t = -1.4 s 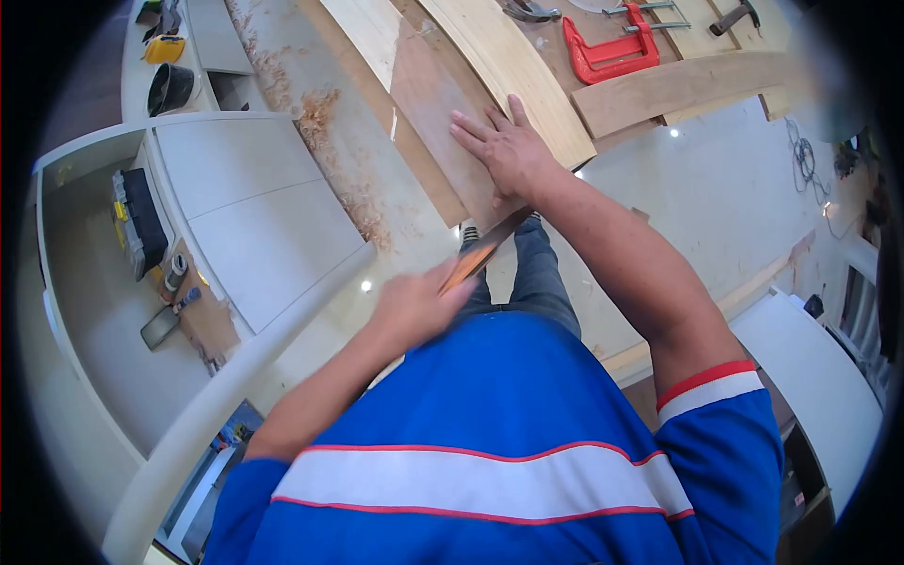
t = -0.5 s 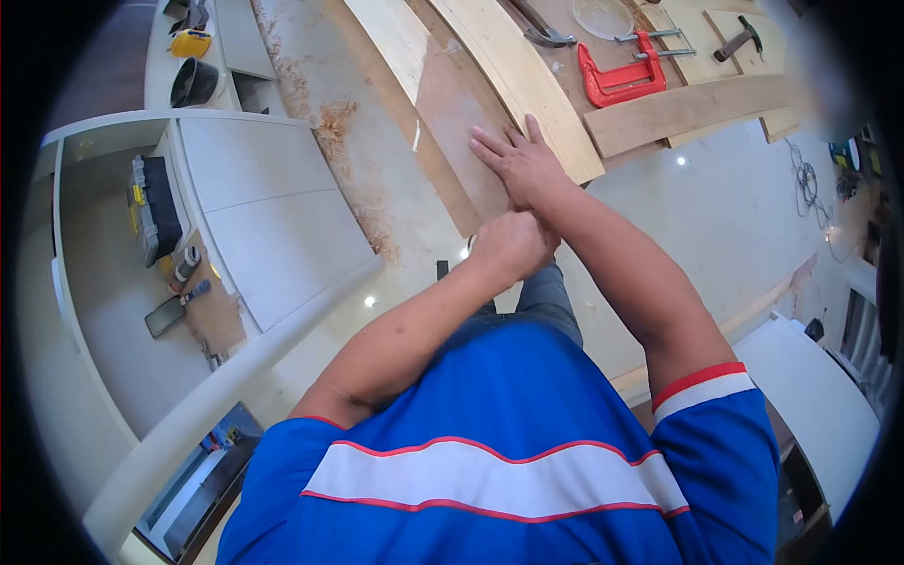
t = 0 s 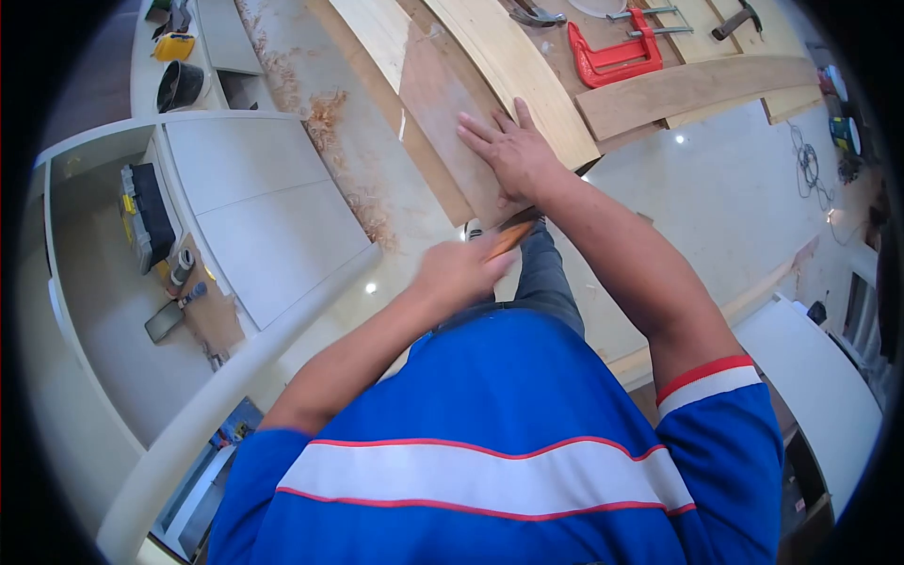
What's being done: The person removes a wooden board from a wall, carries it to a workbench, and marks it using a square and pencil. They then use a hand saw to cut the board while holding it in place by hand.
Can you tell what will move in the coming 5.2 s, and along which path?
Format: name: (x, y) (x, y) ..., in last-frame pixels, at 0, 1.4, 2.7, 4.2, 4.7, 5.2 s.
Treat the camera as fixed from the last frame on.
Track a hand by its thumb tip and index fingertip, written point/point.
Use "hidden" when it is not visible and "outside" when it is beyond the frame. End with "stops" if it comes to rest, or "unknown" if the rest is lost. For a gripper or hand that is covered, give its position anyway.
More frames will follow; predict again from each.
hand saw with orange handle: (518, 229) (538, 213) (529, 221) (435, 296) (492, 248) (529, 219)
left hand: (510, 263)/(493, 250) (535, 231)/(520, 224) (512, 253)/(499, 240) (418, 347)/(405, 327) (471, 297)/(456, 282) (514, 249)/(498, 243)

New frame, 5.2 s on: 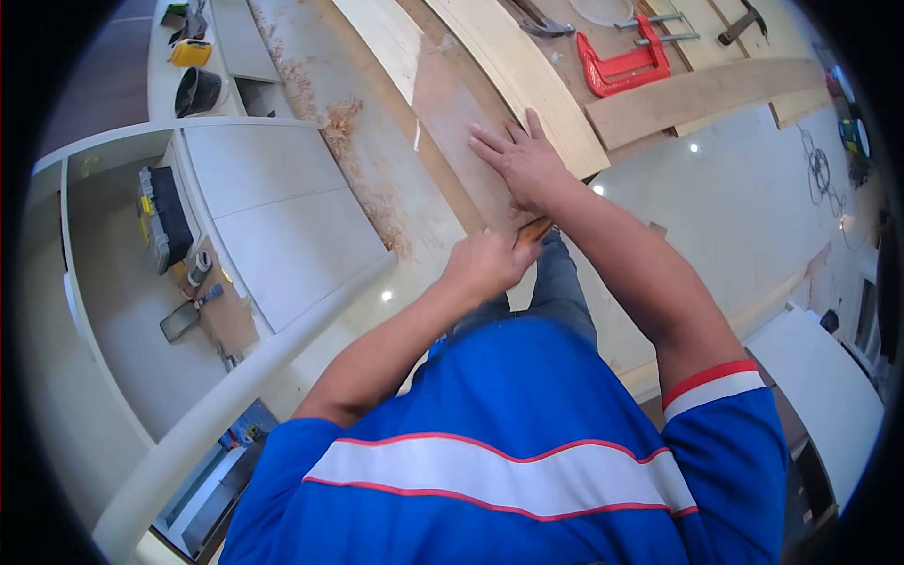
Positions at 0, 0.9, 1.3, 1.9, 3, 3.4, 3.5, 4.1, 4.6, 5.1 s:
hand saw with orange handle: (540, 227) (435, 306) (529, 233) (542, 222) (503, 244) (443, 294) (430, 304) (422, 304) (508, 247) (533, 227)
left hand: (525, 257)/(510, 252) (413, 356)/(406, 334) (514, 263)/(497, 256) (545, 239)/(524, 240) (491, 277)/(478, 267) (423, 343)/(412, 332) (411, 350)/(404, 333) (393, 361)/(389, 334) (496, 278)/(479, 274) (525, 252)/(506, 251)

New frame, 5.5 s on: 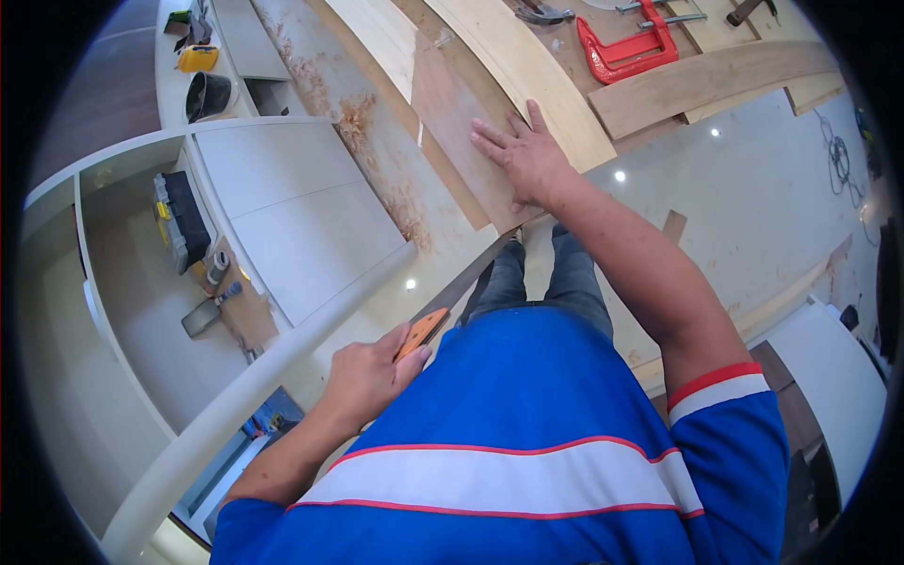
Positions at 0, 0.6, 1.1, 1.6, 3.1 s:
hand saw with orange handle: (451, 295) (428, 308) (513, 234) (510, 240) (448, 266)
left hand: (434, 342)/(419, 335) (407, 354)/(400, 334) (500, 262)/(489, 247) (495, 273)/(490, 258) (420, 301)/(413, 299)

